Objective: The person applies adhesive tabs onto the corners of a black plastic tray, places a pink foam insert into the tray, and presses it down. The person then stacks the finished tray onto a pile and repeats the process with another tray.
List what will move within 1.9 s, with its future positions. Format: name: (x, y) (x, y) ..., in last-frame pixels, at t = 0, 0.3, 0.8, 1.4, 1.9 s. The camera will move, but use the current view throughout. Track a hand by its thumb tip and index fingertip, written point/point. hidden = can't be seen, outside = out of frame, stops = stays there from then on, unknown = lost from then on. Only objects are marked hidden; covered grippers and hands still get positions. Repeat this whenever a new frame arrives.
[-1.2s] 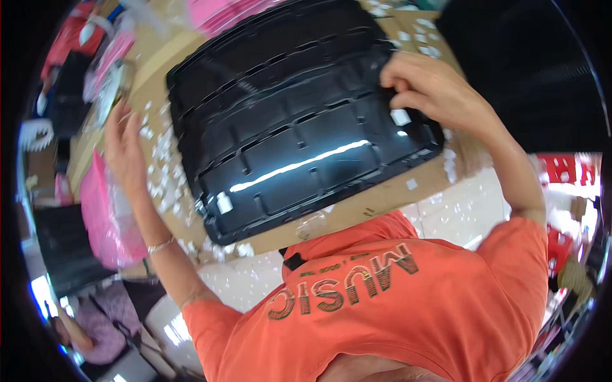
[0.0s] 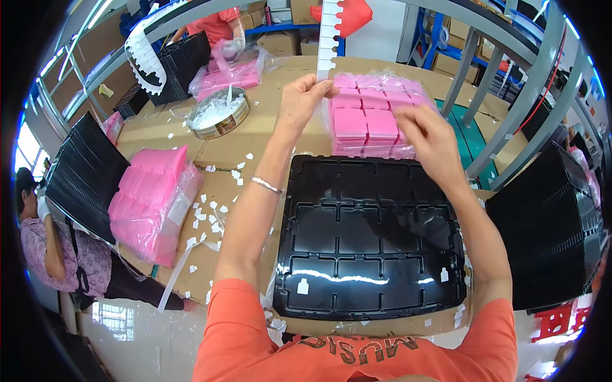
left hand: (332, 79)/(334, 77) (335, 87)/(339, 89) (281, 118)/(267, 100) (303, 170)/(295, 155) (308, 166)/(308, 160)
right hand: (402, 122)/(400, 116) (338, 65)/(340, 74) (326, 164)/(331, 160) (329, 159)/(328, 144) (440, 158)/(440, 150)

